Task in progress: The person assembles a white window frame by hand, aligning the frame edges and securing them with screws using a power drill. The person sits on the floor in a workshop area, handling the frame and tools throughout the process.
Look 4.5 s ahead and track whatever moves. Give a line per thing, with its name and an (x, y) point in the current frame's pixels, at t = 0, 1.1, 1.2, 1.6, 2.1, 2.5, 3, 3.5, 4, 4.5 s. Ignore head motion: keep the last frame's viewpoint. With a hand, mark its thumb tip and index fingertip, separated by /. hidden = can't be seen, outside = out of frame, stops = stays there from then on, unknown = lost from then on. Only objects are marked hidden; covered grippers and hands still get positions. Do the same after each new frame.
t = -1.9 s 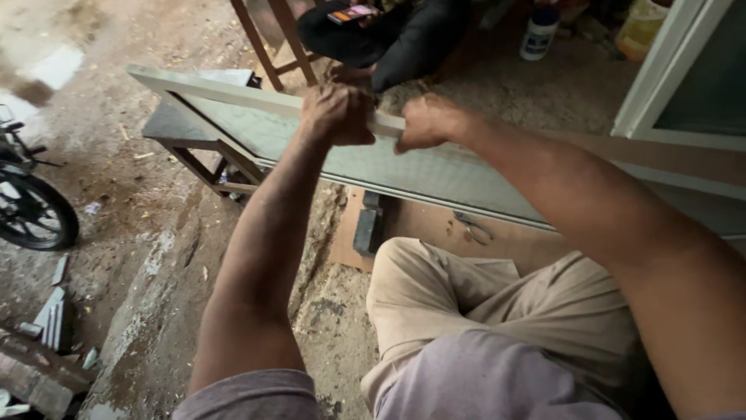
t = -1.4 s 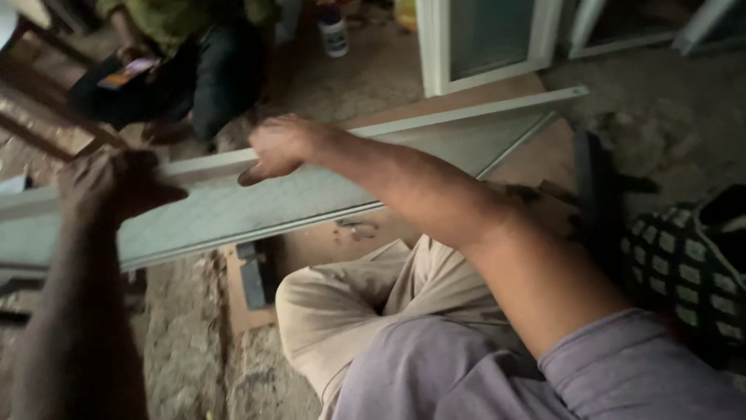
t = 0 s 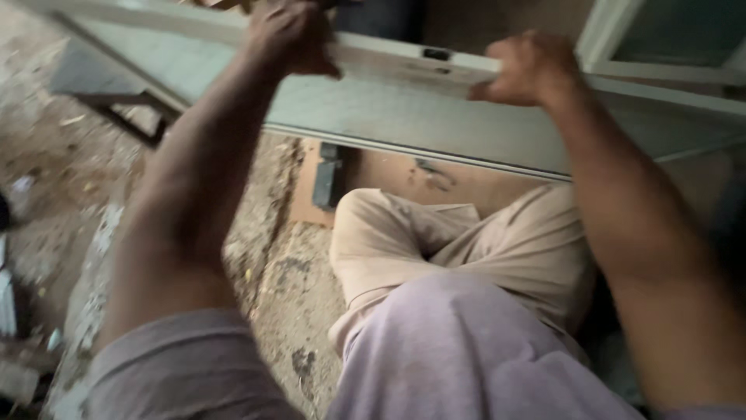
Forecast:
white window frame with mesh panel: (414, 114) (420, 117) (420, 119) (420, 118) (410, 107) (405, 112) (467, 117) (517, 125) (509, 122) (453, 118)
left hand: (326, 77)/(320, 28) (317, 87)/(303, 57) (328, 88)/(312, 53) (332, 86)/(314, 57) (290, 77)/(306, 38) (283, 74)/(282, 52) (330, 78)/(338, 49) (411, 83)/(412, 58) (361, 84)/(357, 58) (361, 75)/(361, 51)
right hand: (469, 100)/(493, 64) (475, 112)/(500, 81) (473, 112)/(499, 82) (472, 112)/(499, 82) (484, 106)/(504, 95) (488, 115)/(514, 82) (542, 104)/(571, 84) (600, 118)/(624, 89) (526, 93)/(551, 38) (385, 80)/(399, 51)

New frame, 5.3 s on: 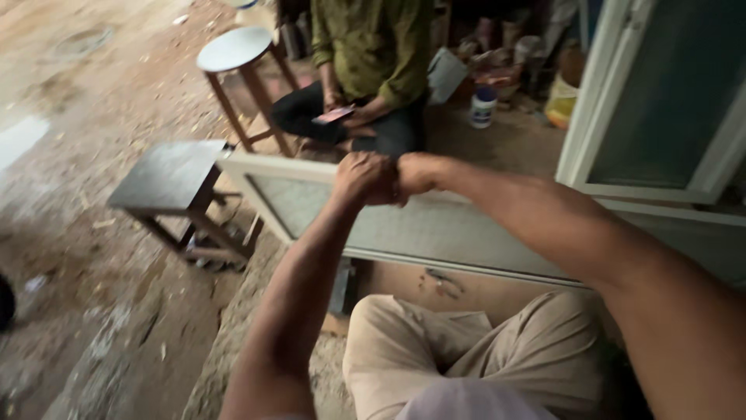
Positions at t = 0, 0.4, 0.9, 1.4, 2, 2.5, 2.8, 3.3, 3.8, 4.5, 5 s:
white window frame with mesh panel: (495, 239) (500, 241) (499, 239) (497, 241) (486, 244) (486, 241) (483, 242) (476, 238) (472, 241) (468, 239) (458, 240)
left hand: (397, 202)/(385, 187) (398, 204)/(383, 189) (377, 195)/(380, 183) (374, 203)/(368, 187) (369, 201)/(371, 185) (374, 204)/(367, 191) (370, 198)/(373, 190) (348, 207)/(342, 186) (350, 210)/(342, 182) (332, 210)/(313, 182) (327, 212)/(311, 180)
right hand: (402, 210)/(396, 196) (402, 208)/(405, 191) (391, 214)/(401, 191) (385, 209)/(391, 185) (389, 213)/(401, 189) (383, 212)/(387, 191) (385, 212)/(385, 193) (381, 210)/(383, 190) (376, 208)/(379, 185) (373, 208)/(381, 190) (372, 210)/(378, 191)

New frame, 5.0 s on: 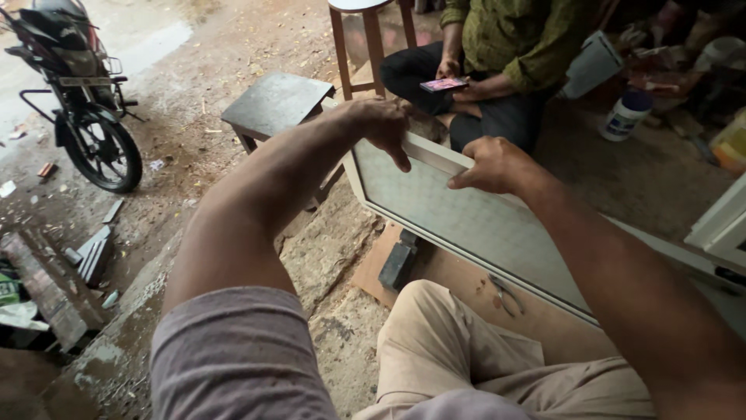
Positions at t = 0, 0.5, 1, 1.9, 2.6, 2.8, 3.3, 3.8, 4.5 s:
white window frame with mesh panel: (534, 247) (537, 248) (538, 249) (536, 249) (571, 268) stops
left hand: (404, 173)/(398, 136) (408, 175)/(402, 144) (419, 185)/(416, 152) (442, 197)/(466, 160) (468, 207)/(463, 179) (469, 210)/(460, 180) (480, 219)/(474, 190) (496, 227)/(499, 195) (502, 225)/(484, 190)
right hand: (451, 186)/(464, 168) (451, 186)/(463, 167) (451, 188)/(461, 169) (451, 190)/(465, 164) (517, 213)/(542, 195) (514, 218)/(542, 198) (511, 218)/(538, 198) (507, 220)/(537, 197) (513, 217)/(537, 197)

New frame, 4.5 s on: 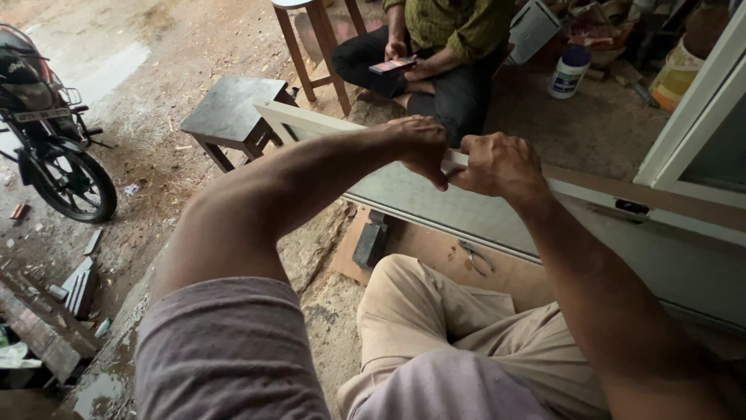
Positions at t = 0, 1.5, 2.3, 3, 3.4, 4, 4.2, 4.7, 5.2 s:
white window frame with mesh panel: (507, 219) (506, 223) (532, 221) (526, 220) (592, 242) (586, 228) (583, 235) (571, 239) (574, 242)
left hand: (442, 190)/(423, 161) (325, 152)/(305, 125) (447, 192)/(454, 162) (408, 177)/(401, 146) (396, 169)/(390, 142) (414, 155)/(390, 116) (412, 151)/(390, 110) (348, 109)/(358, 143) (316, 96)/(320, 110)
right hand: (447, 182)/(469, 159) (445, 181)/(469, 161) (461, 192)/(472, 161) (466, 187)/(472, 165) (459, 179)/(470, 157) (437, 165)/(466, 145) (431, 162)/(464, 142) (438, 168)/(470, 157) (442, 168)/(468, 157)

